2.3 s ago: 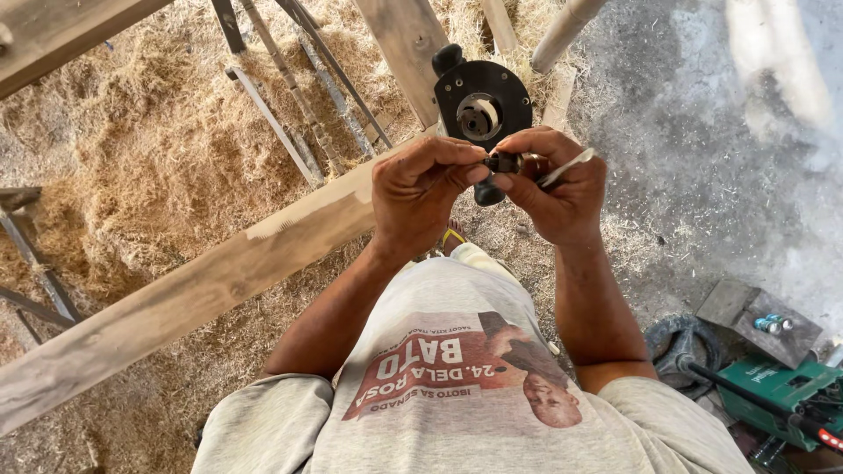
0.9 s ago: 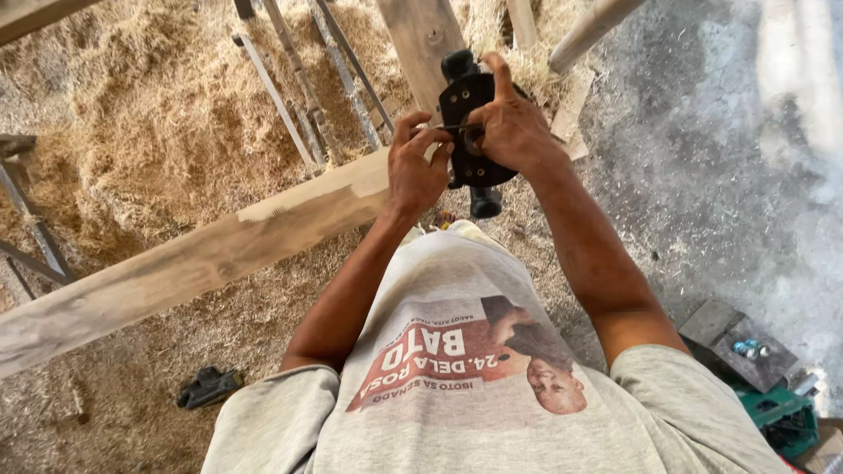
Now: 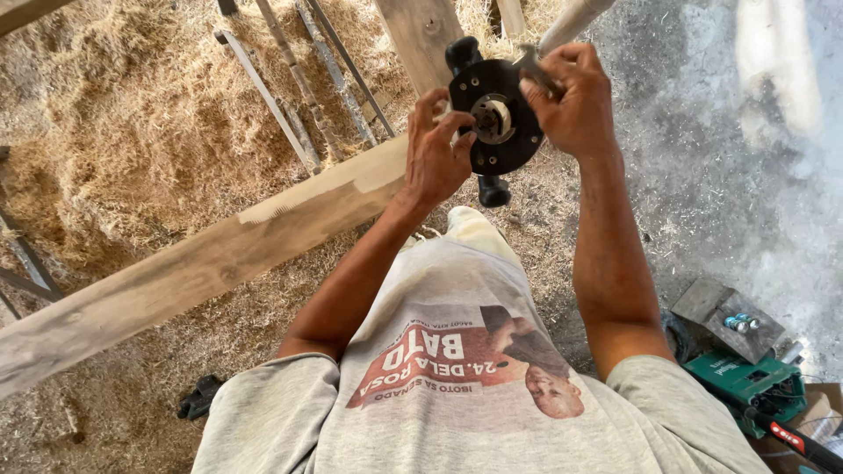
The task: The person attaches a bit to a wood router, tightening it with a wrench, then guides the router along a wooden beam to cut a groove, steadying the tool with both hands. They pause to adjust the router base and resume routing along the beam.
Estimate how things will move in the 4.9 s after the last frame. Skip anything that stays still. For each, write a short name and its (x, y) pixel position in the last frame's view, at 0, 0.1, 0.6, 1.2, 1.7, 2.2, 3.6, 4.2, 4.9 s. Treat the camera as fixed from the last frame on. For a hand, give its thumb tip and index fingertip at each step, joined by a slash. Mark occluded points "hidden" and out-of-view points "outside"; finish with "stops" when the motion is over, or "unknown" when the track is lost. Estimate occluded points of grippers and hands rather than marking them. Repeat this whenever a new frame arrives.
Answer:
black plunge router: (493, 118) (497, 118) (498, 117) (500, 117) (503, 119) (502, 117) (503, 103) stops
silver open-end wrench: (541, 75) (587, 75) (630, 120) (635, 121) (636, 111) (635, 104) (639, 65) (581, 64) (592, 94)
small metal router bit with collet: (486, 120) (493, 121) (496, 122) (496, 120) (499, 123) (501, 122) (500, 107) stops
left hand: (470, 141)/(471, 122) (476, 136)/(481, 113) (472, 98)/(457, 93) (481, 107)/(480, 120) (475, 104)/(475, 124) (478, 102)/(480, 123) (463, 105)/(466, 98) (444, 111)/(445, 108) (487, 108)/(487, 95)
right hand: (530, 87)/(534, 76) (557, 68)/(552, 76) (533, 114)/(529, 106) (509, 128)/(498, 111) (513, 128)/(502, 114) (519, 118)/(509, 102) (573, 84)/(572, 65) (557, 70)/(565, 58) (494, 122)/(489, 96)

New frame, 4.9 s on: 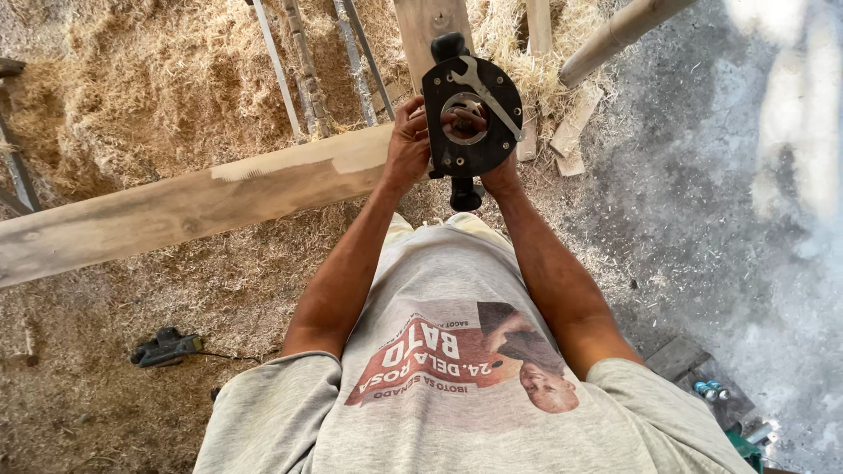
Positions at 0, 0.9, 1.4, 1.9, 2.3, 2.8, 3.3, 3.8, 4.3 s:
black plunge router: (468, 117) (476, 129) (481, 136) (476, 140) (472, 140) (471, 142) stops
small metal router bit with collet: (462, 122) (473, 132) (477, 139) (471, 143) (469, 144) (468, 145) stops
left hand: (452, 121)/(456, 108) (464, 129)/(464, 122) (468, 132)/(470, 120) (465, 140)/(464, 123) (461, 140)/(461, 124) (459, 139)/(460, 125) stops
right hand: (458, 136)/(457, 110) (474, 146)/(477, 120) (490, 155)/(487, 143) (481, 158)/(481, 142) (475, 154)/(473, 141) (474, 154)/(477, 127) (463, 156)/(469, 130) (459, 162)/(474, 131) (459, 164)/(468, 135)

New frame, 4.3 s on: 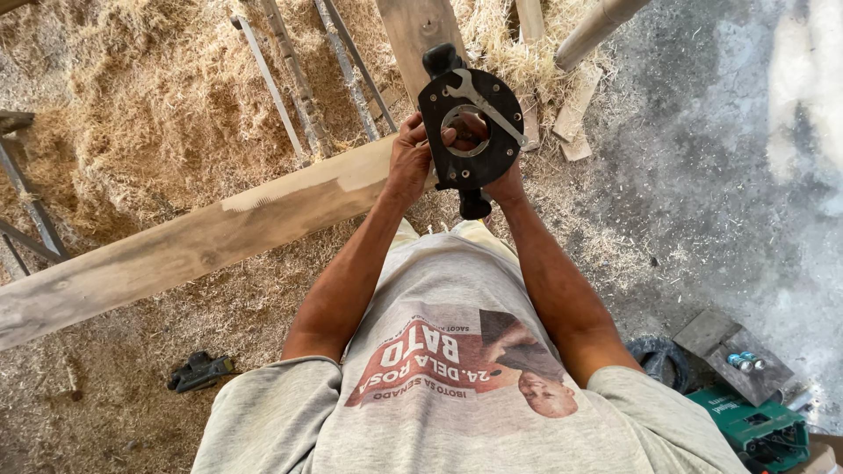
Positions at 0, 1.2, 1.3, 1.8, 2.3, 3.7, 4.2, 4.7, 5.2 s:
left hand: (453, 127)/(454, 114) (452, 121)/(454, 111) (453, 123)/(454, 112) (452, 129)/(454, 117) (452, 131)/(454, 118) (455, 126)/(455, 114) (458, 123)/(460, 112) (469, 145)/(468, 120) (421, 136)/(423, 123)
right hand: (460, 150)/(466, 118) (474, 129)/(474, 102) (458, 139)/(472, 105) (462, 152)/(466, 130) (457, 153)/(470, 122) (460, 151)/(478, 118) (462, 147)/(469, 124) (468, 152)/(479, 121) (540, 137)/(545, 124)

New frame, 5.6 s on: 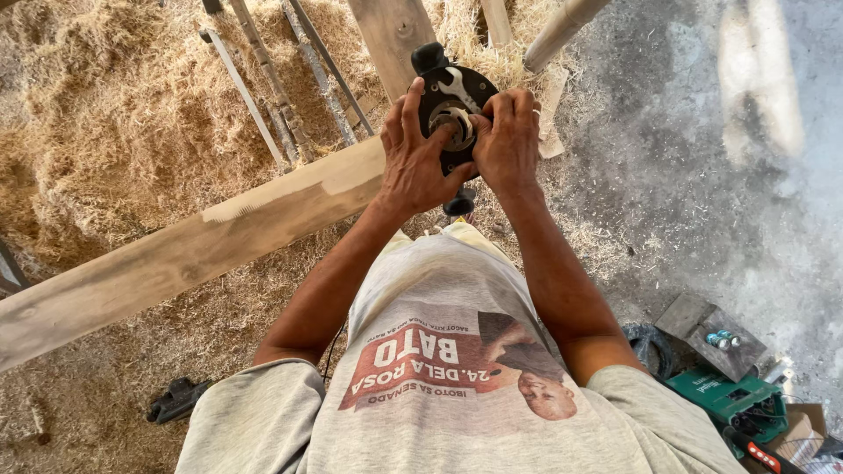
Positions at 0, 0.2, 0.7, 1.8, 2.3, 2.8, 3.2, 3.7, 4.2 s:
black plunge router: (453, 128) (454, 121) (449, 120) (433, 117) (421, 115) (419, 122) (432, 127) (436, 134) (438, 140)
silver open-end wrench: (473, 105) (490, 109) (507, 149) (488, 154) (470, 152) (474, 142) hidden hidden hidden
small metal router bit with collet: (447, 129) (447, 126) (444, 126) (427, 123) (415, 122) (415, 129) (429, 133) (432, 139) (433, 145)
left hand: (475, 170)/(454, 129) (480, 182)/(446, 123) (468, 150)/(438, 115) (410, 124)/(401, 140) (396, 121)/(390, 137) (397, 131)/(389, 138) (411, 129)/(398, 137) (409, 140)/(401, 148) (412, 145)/(406, 149)
right hand: (475, 116)/(489, 108) (492, 124)/(505, 118) (514, 159)/(513, 155) (474, 152)/(471, 147) (456, 152)/(451, 151) (467, 141)/(458, 138) (463, 121)/(455, 113) (465, 117)/(451, 115) (479, 166)/(472, 161)

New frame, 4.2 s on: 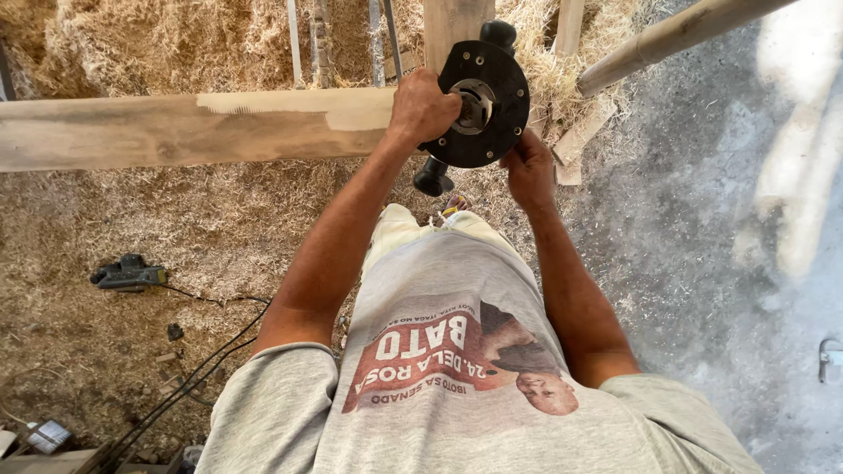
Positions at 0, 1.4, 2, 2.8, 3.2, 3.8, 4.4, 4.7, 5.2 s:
silver open-end wrench: hidden hidden hidden hidden hidden (471, 171) (532, 88) (514, 79) (519, 72)
left hand: (447, 97)/(439, 101) (446, 93)/(435, 91) (447, 92)/(439, 92) (443, 92)/(437, 94) (445, 92)/(436, 91) (449, 96)/(446, 97) (454, 95)/(451, 96) (462, 92)/(457, 91) (456, 89)/(453, 90)
right hand: (505, 146)/(500, 138) (508, 144)/(499, 137) (535, 88)/(522, 87) (514, 86)/(503, 85) (511, 146)/(502, 140) (471, 174)/(465, 174) (517, 106)/(522, 111) (504, 80)/(513, 83) (498, 76)/(502, 75)

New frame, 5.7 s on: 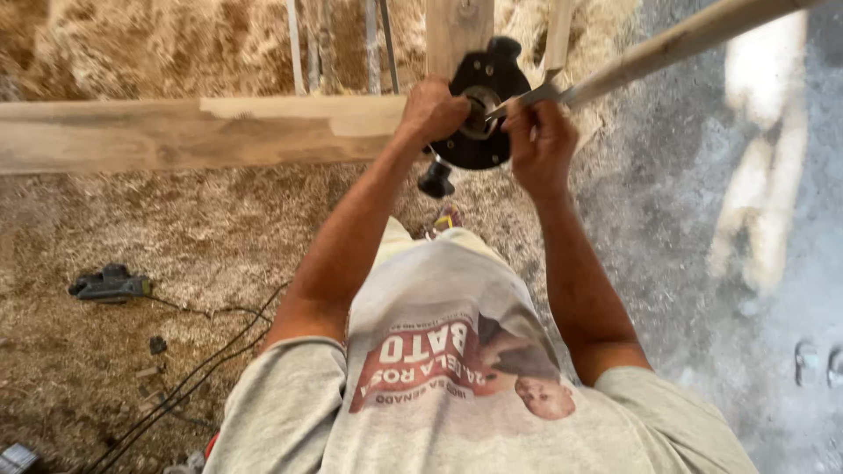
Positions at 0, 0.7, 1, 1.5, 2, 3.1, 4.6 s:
black plunge router: (479, 112) (467, 112) (466, 113) (464, 117) (464, 120) (489, 130) (525, 149)
silver open-end wrench: (526, 100) (522, 113) (519, 102) (516, 93) (511, 87) hidden hidden
small metal router bit with collet: (476, 113) (461, 114) (460, 118) (461, 119) (458, 123) (482, 133) (518, 149)
left hand: (458, 108)/(451, 108) (442, 106)/(441, 105) (442, 108)/(442, 109) (445, 109)/(440, 113) (441, 113)/(437, 113) (465, 121)/(461, 120) (504, 137)/(496, 135)
right hand: (517, 104)/(512, 103) (519, 117)/(506, 119) (517, 112)/(505, 116) (519, 99)/(506, 107) (497, 96)/(493, 102) (504, 176)/(526, 119) (528, 171)/(550, 172)

